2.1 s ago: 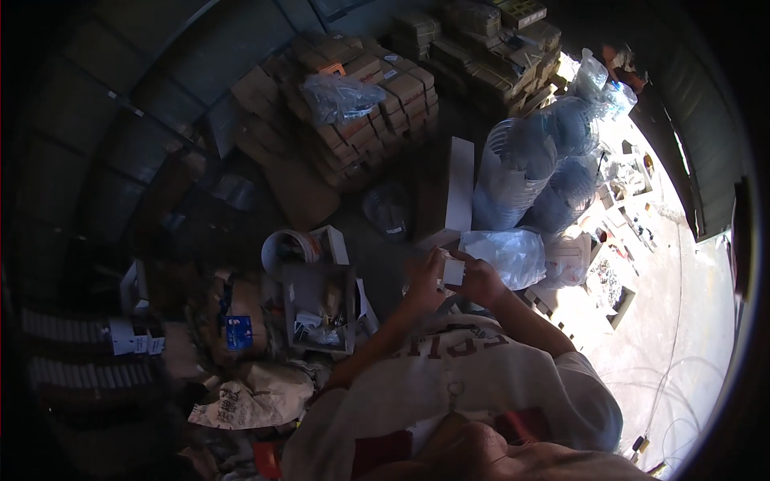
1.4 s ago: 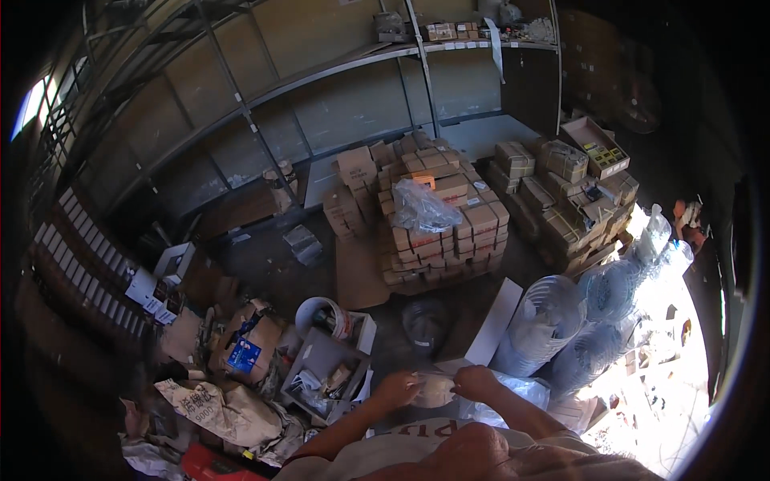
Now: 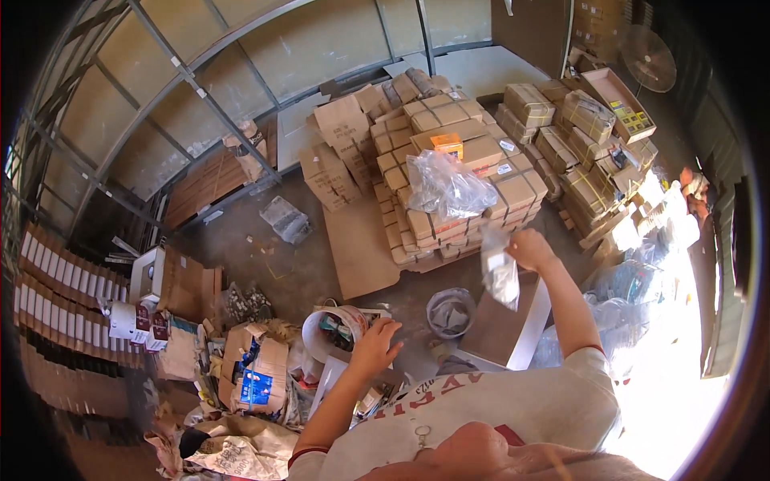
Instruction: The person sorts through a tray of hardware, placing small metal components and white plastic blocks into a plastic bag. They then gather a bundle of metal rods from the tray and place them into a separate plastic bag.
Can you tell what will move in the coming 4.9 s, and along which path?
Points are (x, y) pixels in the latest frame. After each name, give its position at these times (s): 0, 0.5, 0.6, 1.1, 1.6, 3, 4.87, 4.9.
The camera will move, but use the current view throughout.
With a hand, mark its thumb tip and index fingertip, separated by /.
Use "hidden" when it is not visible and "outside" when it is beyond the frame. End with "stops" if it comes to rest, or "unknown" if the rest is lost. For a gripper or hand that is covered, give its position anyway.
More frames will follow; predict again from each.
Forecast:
small clear plastic bag of white blocks: (499, 269) (502, 179) (511, 185) stops
small brown cardboard box with label: (371, 398) (371, 398) (371, 398) (371, 398) (367, 402) (291, 427) (294, 403) (295, 404)
left hand: (400, 344)/(398, 327) (378, 377)/(372, 366) (378, 389)/(372, 383) (410, 435)/(406, 437) (421, 444)/(421, 444) (326, 418)/(304, 403) (315, 420)/(312, 392) (313, 419)/(307, 392)
right hand: (508, 250)/(516, 249) (485, 205)/(486, 204) (477, 216)/(478, 214) (422, 322)/(424, 321) (387, 394)/(379, 391) (315, 420)/(291, 422) (299, 396)/(294, 397) (298, 397)/(293, 398)

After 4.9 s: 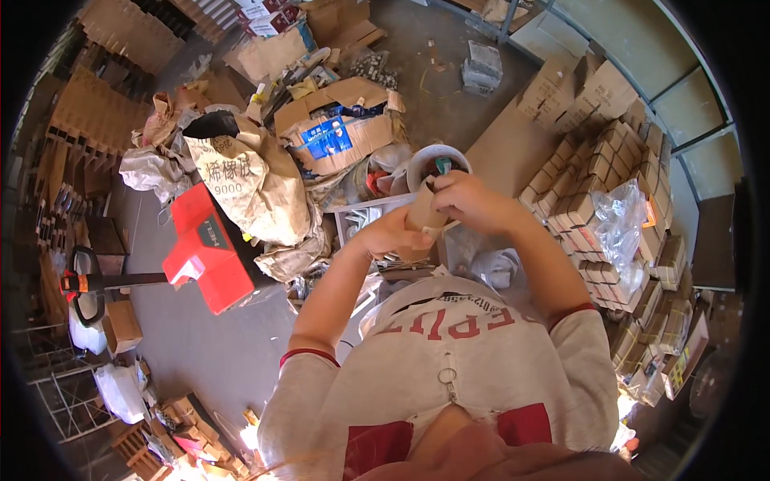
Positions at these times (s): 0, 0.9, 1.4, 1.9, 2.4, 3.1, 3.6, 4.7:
small brown cardboard box with label: (428, 208) (424, 236) (398, 235) stops
bundle of metal rods: (394, 263) (394, 263) (394, 263) (396, 265) (388, 253) (409, 253) (420, 252) (388, 256)
left hand: (430, 240)/(441, 209) (382, 284)/(383, 285) (393, 281)/(390, 285) (397, 281)/(393, 282) (386, 278)/(386, 275) (411, 259)/(414, 257) (419, 263)/(424, 269) (400, 260)/(411, 255)
right hand: (445, 208)/(436, 202) (433, 233)/(442, 216) (422, 269)/(420, 260) (429, 278)/(434, 269) (420, 267)/(426, 271) (428, 265)/(429, 270) (440, 258)/(439, 267) (419, 271)/(420, 269)

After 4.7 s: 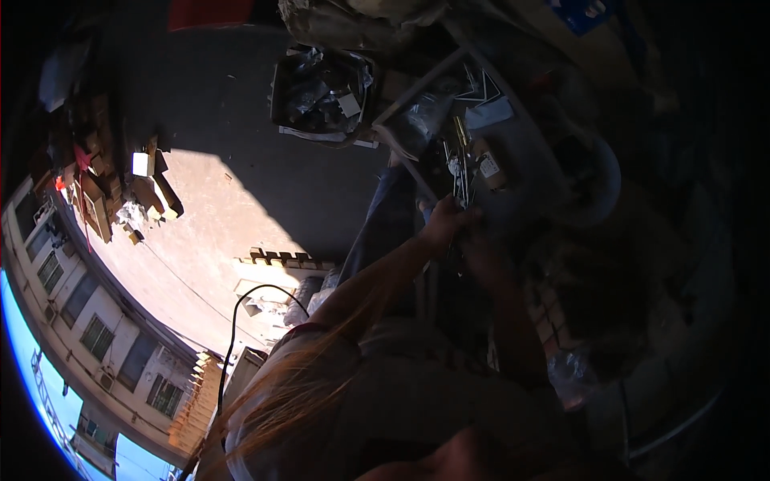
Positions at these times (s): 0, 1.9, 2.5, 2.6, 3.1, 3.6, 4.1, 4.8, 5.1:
bundle of metal rods: (462, 192) (587, 203) (589, 261) (566, 294) (526, 322) (497, 328) (423, 368) (320, 86) (347, 89)
small white plastic block: (349, 105) (349, 105) (349, 105) (349, 105) (349, 105) (349, 105) (349, 105) (363, 131) (370, 144)
left hand: (459, 196)/(472, 200) (600, 293)/(610, 273) (599, 326)/(583, 335) (584, 335)/(563, 345) (547, 343)/(536, 345) (525, 344)/(513, 348) (445, 389)/(436, 389) (334, 109)/(322, 99) (352, 107)/(344, 83)
right hand: (461, 235)/(462, 227) (596, 295)/(590, 260) (607, 328)/(598, 283) (614, 335)/(610, 291) (602, 319)/(594, 271) (585, 305)/(567, 265) (485, 373)/(477, 356) (289, 318)/(287, 313) (307, 303)/(307, 298)

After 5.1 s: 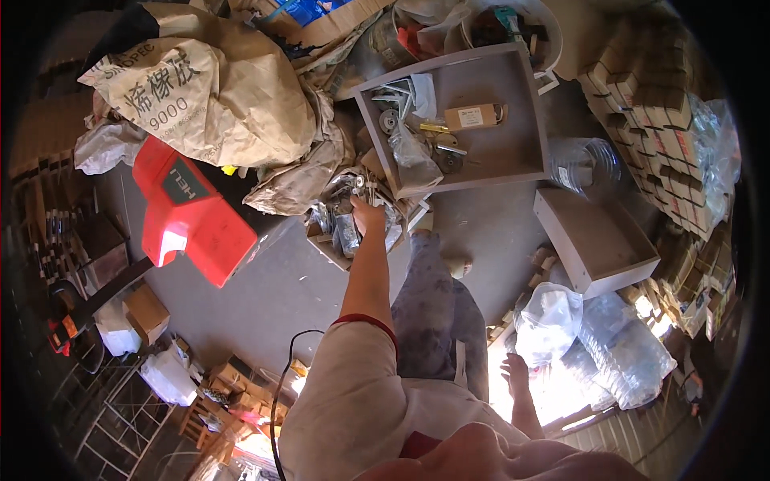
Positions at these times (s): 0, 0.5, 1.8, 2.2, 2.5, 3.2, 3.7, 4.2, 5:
bundle of metal rods: (366, 202) (404, 234) (674, 110) (663, 75) (668, 78) (664, 65) (665, 69) (657, 66) (660, 77)
small white plastic block: (411, 213) (434, 215) (689, 218) (697, 204) (697, 216) hidden hidden hidden hidden
left hand: (380, 207)/(357, 201) (416, 216)/(410, 219) (680, 124)/(677, 117) (669, 85)/(666, 81) (673, 89)/(670, 85) (669, 72)/(667, 69) (672, 80)/(667, 74) (665, 74)/(661, 70) (666, 86)/(665, 82)
right hand: (508, 359)/(506, 356) (526, 316)/(531, 299) (693, 216)/(684, 217) (699, 200)/(695, 205) (695, 209)/(695, 219) (714, 198)/(709, 199) (718, 200)/(716, 201) (731, 218)/(728, 218) (710, 185)/(709, 186)

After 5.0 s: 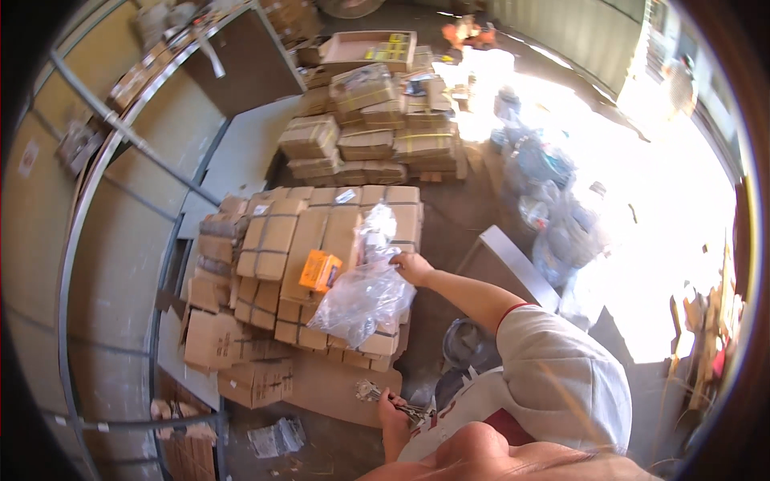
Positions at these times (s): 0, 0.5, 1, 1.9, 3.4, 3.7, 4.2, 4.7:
bundle of metal rods: (392, 403) (449, 351) (614, 299) (633, 245) (638, 251) (626, 227) (590, 174) (589, 199)
left hand: (387, 388)/(388, 395) (451, 337)/(453, 341) (619, 285)/(617, 292) (635, 235)/(635, 242) (633, 241)/(638, 249) (623, 220)/(628, 227) (596, 176)/(598, 181) (596, 196)/(598, 202)
right hand: (396, 272)/(393, 263) (577, 345)/(574, 342) (608, 389)/(605, 392) (658, 329)/(656, 331) (652, 213)/(652, 213) (631, 198)/(632, 201) (578, 170)/(578, 172) (546, 152)/(543, 152)

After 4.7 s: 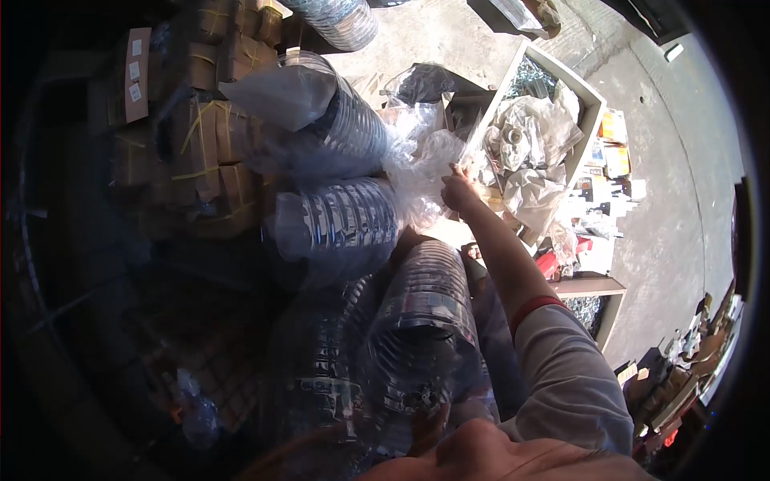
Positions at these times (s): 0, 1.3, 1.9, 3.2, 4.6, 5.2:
bundle of metal rods: (423, 406) (418, 476) outside (437, 478) hidden hidden
crumpled clear plastic bag: (438, 168) (480, 466) outside outside (495, 176) (476, 168)
left hand: (444, 404)/(444, 410) (442, 480)/(433, 463) outside (422, 480)/(417, 471) (426, 413)/(428, 410) (425, 387)/(426, 384)
right hand: (445, 190)/(443, 183) (487, 453)/(496, 421) outside outside (498, 174)/(498, 174) (480, 169)/(484, 167)

